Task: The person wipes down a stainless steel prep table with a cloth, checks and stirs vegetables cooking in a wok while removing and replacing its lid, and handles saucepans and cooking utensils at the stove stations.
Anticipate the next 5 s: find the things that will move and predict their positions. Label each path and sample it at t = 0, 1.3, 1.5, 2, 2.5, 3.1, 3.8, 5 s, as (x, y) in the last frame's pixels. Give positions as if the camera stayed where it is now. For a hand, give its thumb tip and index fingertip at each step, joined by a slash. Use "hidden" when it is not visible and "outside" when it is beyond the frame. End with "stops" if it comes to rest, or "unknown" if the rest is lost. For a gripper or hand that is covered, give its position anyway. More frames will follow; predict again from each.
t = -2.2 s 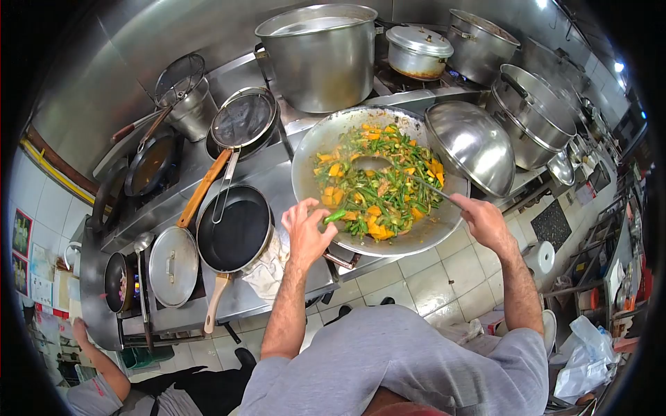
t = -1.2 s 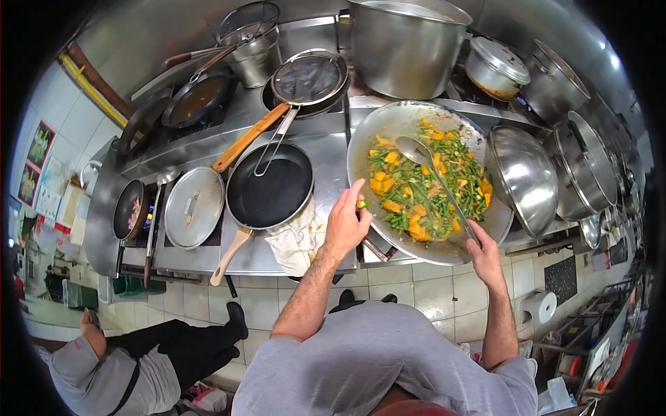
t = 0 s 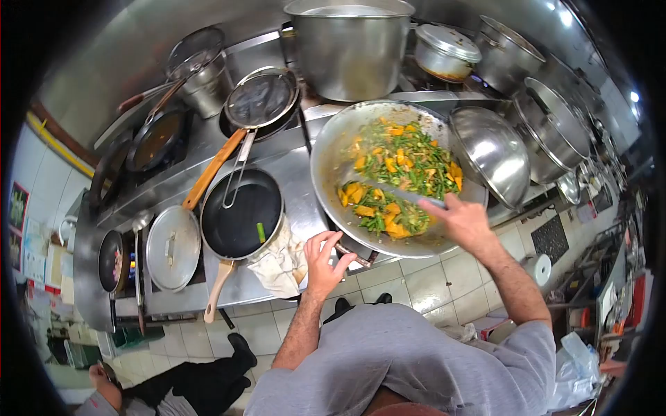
long steel serving spoon: (387, 189) (467, 185) (454, 154) (438, 152) (446, 152) (323, 214) (309, 216) (301, 214)
left hand: (354, 257)/(341, 236) (360, 271)/(351, 251) (359, 271)/(351, 253) (338, 273)/(328, 257) (330, 272)/(321, 258) (285, 269)/(278, 261) (296, 277)/(290, 266) (326, 261)/(314, 256)
right hand: (448, 217)/(424, 203) (493, 241)/(491, 218) (476, 203)/(472, 179) (458, 182)/(447, 154) (463, 189)/(455, 162) (370, 263)/(365, 241) (317, 257)/(318, 246) (517, 127)/(520, 120)

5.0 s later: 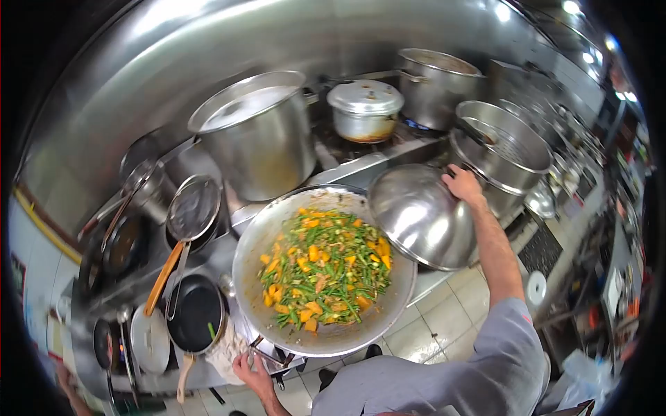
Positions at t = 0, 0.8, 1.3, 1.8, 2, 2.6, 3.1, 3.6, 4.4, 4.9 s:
domed steel wok lid with black knob: (425, 216) (365, 220) (307, 279) (306, 272) (309, 268) (349, 255) stops
left hand: (257, 358)/(246, 355) (240, 364)/(231, 359) (225, 378)/(217, 372) (223, 367)/(215, 360) (218, 365)/(210, 358) (332, 369)/(330, 355) (622, 291)/(637, 288) (617, 225)/(617, 221) (614, 207)/(611, 204) (615, 194)/(612, 191)
right hand: (445, 177)/(450, 166) (379, 170)/(381, 156) (288, 248)/(287, 234) (291, 247)/(290, 234) (297, 241)/(297, 230) (542, 353)/(523, 340) unknown

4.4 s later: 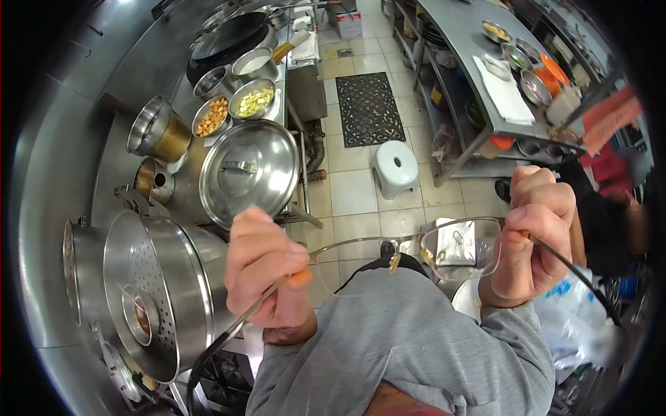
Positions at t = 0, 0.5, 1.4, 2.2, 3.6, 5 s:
steel saucepan with tubular handle: (154, 181) (154, 181) (154, 181) (154, 181) (143, 156) outside
left hand: (316, 289)/(297, 257) (324, 65)/(306, 67) outside (214, 109)/(196, 128) (343, 225)/(343, 229) (338, 67)/(339, 73)
right hand: (485, 233)/(501, 218) (435, 52)/(434, 35) outside (175, 116)/(175, 123) (177, 116)/(181, 119) outside

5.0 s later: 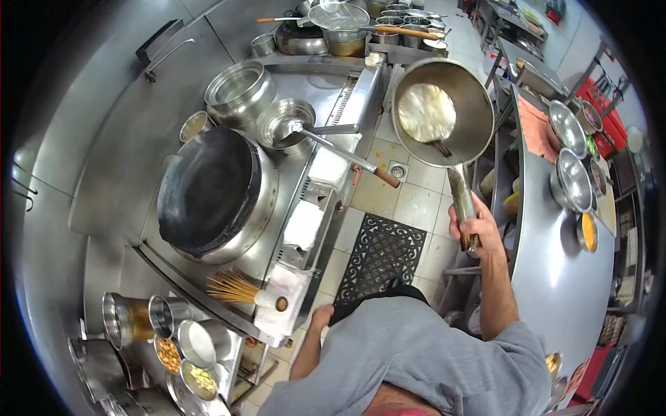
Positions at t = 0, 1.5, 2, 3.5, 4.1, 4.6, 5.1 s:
steel saucepan with tubular handle: (443, 114) (394, 84) (367, 67) (228, 96) (231, 90) (233, 77) (238, 68)
left hand: (331, 306)/(330, 308) (357, 187)/(355, 196) (360, 186)/(359, 195) (432, 187)/(435, 192) (443, 187)/(448, 193) (441, 199)/(446, 206) (447, 231)/(448, 238)
right hand: (465, 227)/(453, 195) (446, 95)/(437, 95) (424, 83)/(411, 80) (246, 86)/(249, 86) (243, 83)/(245, 85) (245, 67)/(248, 67) (262, 50)/(264, 49)

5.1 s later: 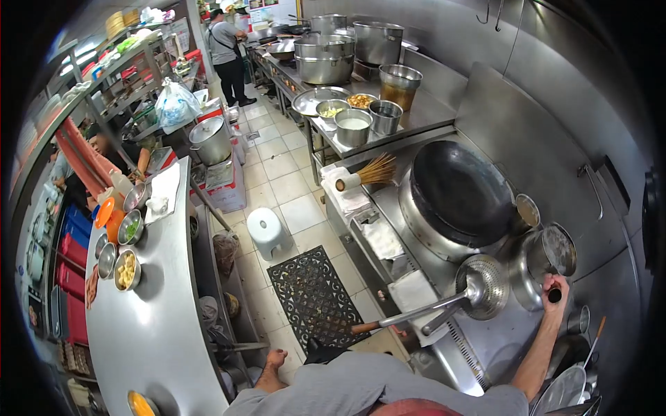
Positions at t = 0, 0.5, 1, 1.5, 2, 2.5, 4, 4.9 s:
steel saucepan with tubular handle: (552, 253) (434, 207) (315, 124) (288, 83) (299, 50) (330, 30) (360, 12) (377, 24)
left hand: (287, 353)/(282, 351) (260, 307)/(258, 306) (249, 286)/(248, 288) (247, 262)/(245, 265) (243, 192)/(242, 195) (255, 159)/(253, 162) (253, 117)/(252, 119) (245, 98)/(241, 98)
right hand: (556, 275)/(556, 277) (457, 261)/(443, 252) (341, 158)/(336, 156) (304, 101)/(302, 101) (311, 55)/(307, 59) (337, 33)/(336, 35) outside (381, 17)/(381, 17)

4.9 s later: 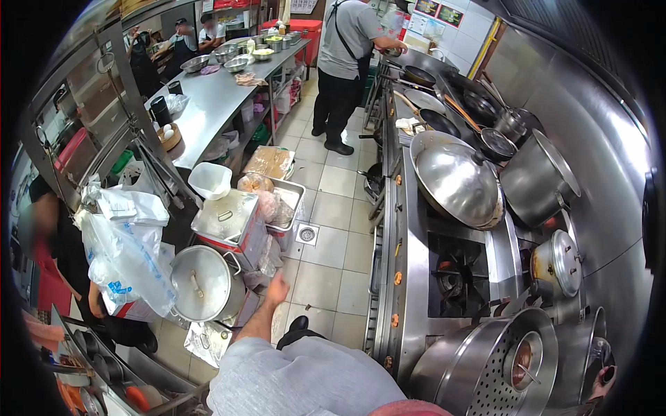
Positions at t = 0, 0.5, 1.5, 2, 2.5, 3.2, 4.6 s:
left hand: (286, 285)/(282, 270) (150, 204)/(105, 210) (307, 325)/(304, 322) unknown
right hand: (609, 368)/(609, 366) (603, 369)/(605, 366) (597, 380)/(599, 380) unknown

